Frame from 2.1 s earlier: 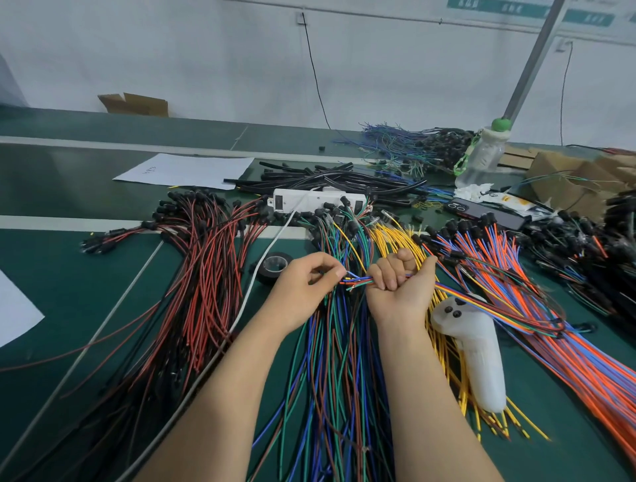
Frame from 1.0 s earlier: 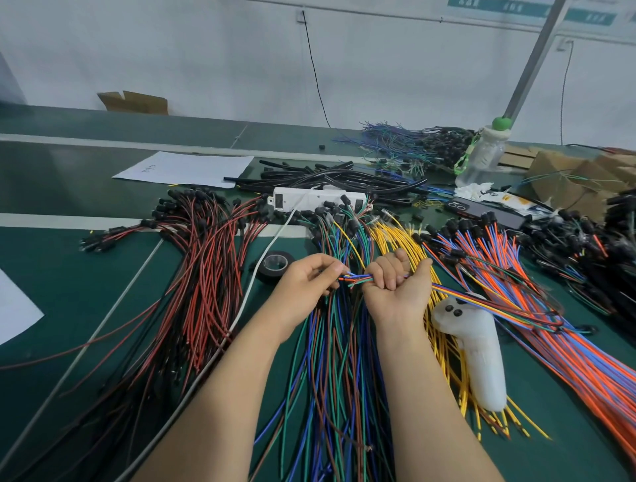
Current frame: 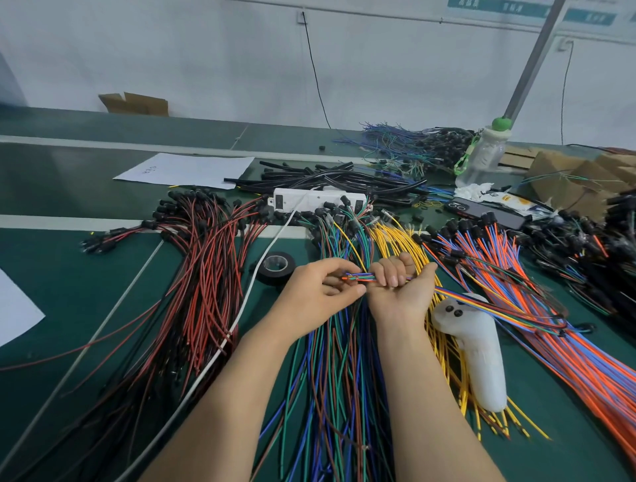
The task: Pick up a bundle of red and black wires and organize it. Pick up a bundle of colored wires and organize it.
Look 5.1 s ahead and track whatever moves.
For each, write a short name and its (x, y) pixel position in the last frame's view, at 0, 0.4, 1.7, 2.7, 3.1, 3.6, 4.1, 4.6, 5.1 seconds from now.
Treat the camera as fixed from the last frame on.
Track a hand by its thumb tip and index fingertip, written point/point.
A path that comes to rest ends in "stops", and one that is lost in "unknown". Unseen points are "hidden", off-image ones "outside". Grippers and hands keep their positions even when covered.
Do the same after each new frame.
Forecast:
multicolored wire bundle: (447, 292) (449, 293) (448, 290) (449, 289) (448, 291) (448, 290) (428, 281) (437, 285) (439, 288)
left hand: (363, 286)/(365, 273) (355, 275)/(360, 275) (353, 288)/(365, 284) (355, 277)/(364, 281) (358, 287)/(367, 279) (336, 257)/(354, 263) (327, 242)/(350, 243) (356, 275)/(359, 281) (355, 273)/(360, 275)
right hand: (432, 257)/(406, 259) (432, 257)/(404, 259) (428, 256)/(403, 259) (426, 249)/(403, 255) (428, 255)/(405, 259) (428, 251)/(405, 255) (387, 241)/(370, 256) (415, 246)/(392, 255) (410, 250)/(396, 257)

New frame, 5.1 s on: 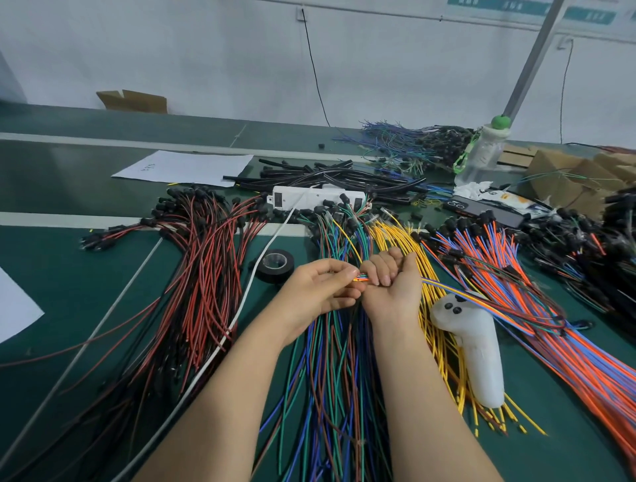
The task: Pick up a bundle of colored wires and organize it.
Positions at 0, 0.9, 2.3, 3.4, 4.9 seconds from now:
multicolored wire bundle: (437, 285) (435, 284) (440, 229) (440, 239) (452, 275)
black sleeve tube: hidden hidden (341, 168) (293, 205) (243, 261)
left hand: (354, 271)/(359, 273) (351, 273)/(357, 271) (337, 168)/(336, 165) (202, 170)/(210, 156) (331, 247)/(332, 251)
right hand: (409, 247)/(394, 254) (404, 246)/(390, 252) (421, 196)/(403, 195) (400, 207)/(382, 223) (419, 242)/(390, 242)

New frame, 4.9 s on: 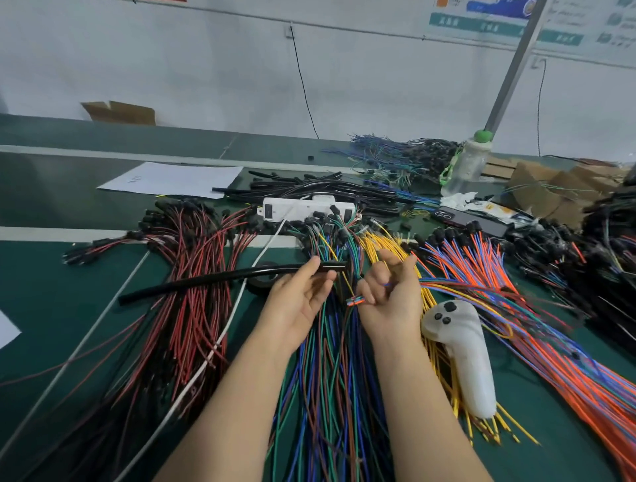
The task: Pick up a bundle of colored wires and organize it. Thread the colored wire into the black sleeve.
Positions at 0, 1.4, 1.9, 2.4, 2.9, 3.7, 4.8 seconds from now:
multicolored wire bundle: (442, 285) (455, 301) (455, 302) (454, 304) (433, 295) (415, 286) (405, 275)
black sleeve tube: (234, 274) (251, 273) (251, 275) (247, 278) (254, 283) (215, 282) (212, 283)
left hand: (322, 259)/(323, 263) (342, 273)/(347, 277) (342, 274)/(348, 277) (344, 272)/(351, 272) (352, 272)/(360, 268) (326, 257)/(334, 260) (322, 257)/(329, 258)
right hand: (409, 253)/(381, 253) (442, 263)/(414, 260) (441, 266)/(413, 262) (440, 265)/(411, 260) (407, 255)/(367, 256) (387, 244)/(372, 257) (388, 245)/(368, 256)

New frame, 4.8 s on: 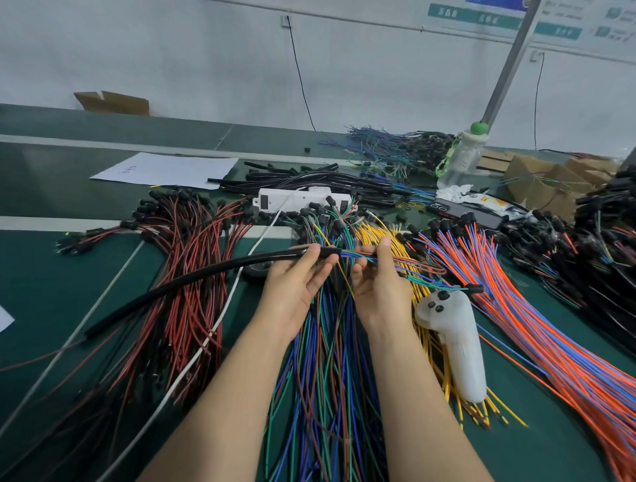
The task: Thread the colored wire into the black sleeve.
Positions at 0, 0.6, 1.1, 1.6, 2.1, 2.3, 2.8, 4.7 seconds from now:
multicolored wire bundle: (399, 264) (358, 245) (372, 255) (353, 248) (366, 259) (350, 252) (364, 255) outside
black sleeve tube: (207, 271) (194, 278) (212, 273) (204, 280) (209, 276) (205, 282) (206, 281) outside
left hand: (317, 246)/(324, 247) (297, 238)/(303, 238) (319, 246)/(327, 247) (307, 242)/(311, 242) (321, 249)/(329, 250) (315, 244)/(318, 244) (319, 248)/(327, 250) unknown
right hand: (383, 235)/(363, 245) (370, 234)/(358, 240) (346, 240)/(344, 245) (362, 239)/(360, 244) (341, 244)/(339, 250) (354, 236)/(341, 243) (349, 241)/(345, 248) outside

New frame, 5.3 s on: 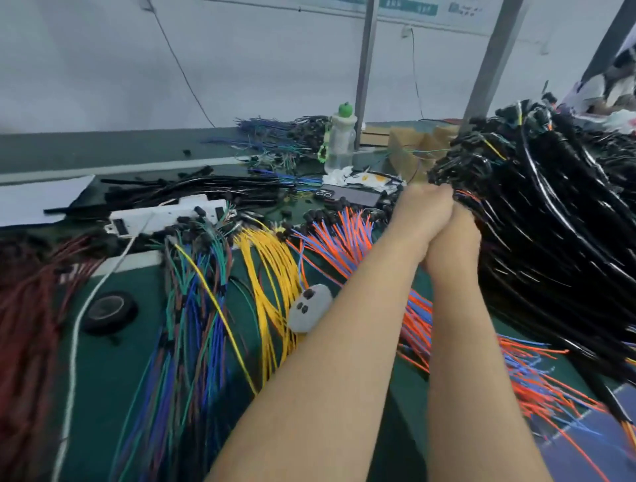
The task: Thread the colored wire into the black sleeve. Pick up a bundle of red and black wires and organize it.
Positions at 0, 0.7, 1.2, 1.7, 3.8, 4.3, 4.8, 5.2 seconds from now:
red and black wire with connector: hidden hidden hidden (4, 329) (200, 364) (195, 370) (184, 366) (237, 336)
thin red and black wire: hidden hidden hidden hidden (158, 422) (156, 424) (133, 375) outside

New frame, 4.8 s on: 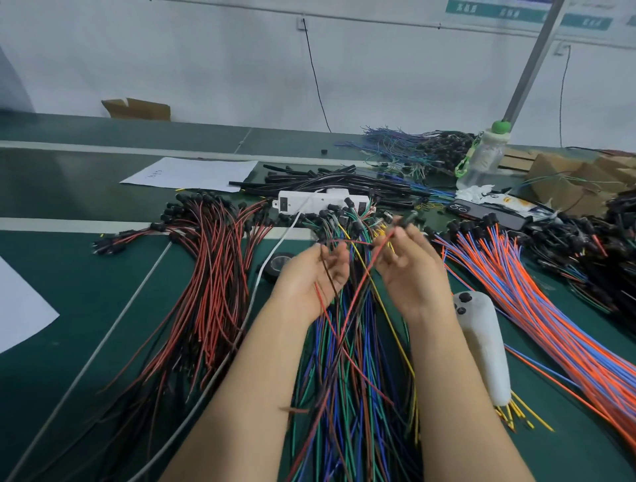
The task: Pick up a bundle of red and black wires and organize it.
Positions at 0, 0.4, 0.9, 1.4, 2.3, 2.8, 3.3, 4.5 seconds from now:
red and black wire with connector: (346, 328) (381, 318) (351, 326) (301, 341) (308, 333) (322, 345) (315, 341) (332, 357)
thin red and black wire: (333, 318) (209, 120) (146, 344) stops
green and blue wire with connector: hidden hidden hidden hidden (384, 216) (345, 254) (316, 272) (354, 332)
left hand: (325, 247)/(332, 248) (215, 96)/(251, 110) (337, 232)/(335, 243) (306, 255)/(322, 257) (330, 223)/(329, 243) (335, 240)/(341, 251) (322, 223)/(329, 233) (352, 267)/(346, 281)
right hand: (390, 230)/(391, 223) (378, 262)/(383, 251) (355, 227)/(356, 219) (403, 262)/(406, 253) (399, 207)/(390, 214) (349, 264)/(348, 278) (328, 258)/(328, 299) (360, 255)/(364, 254)

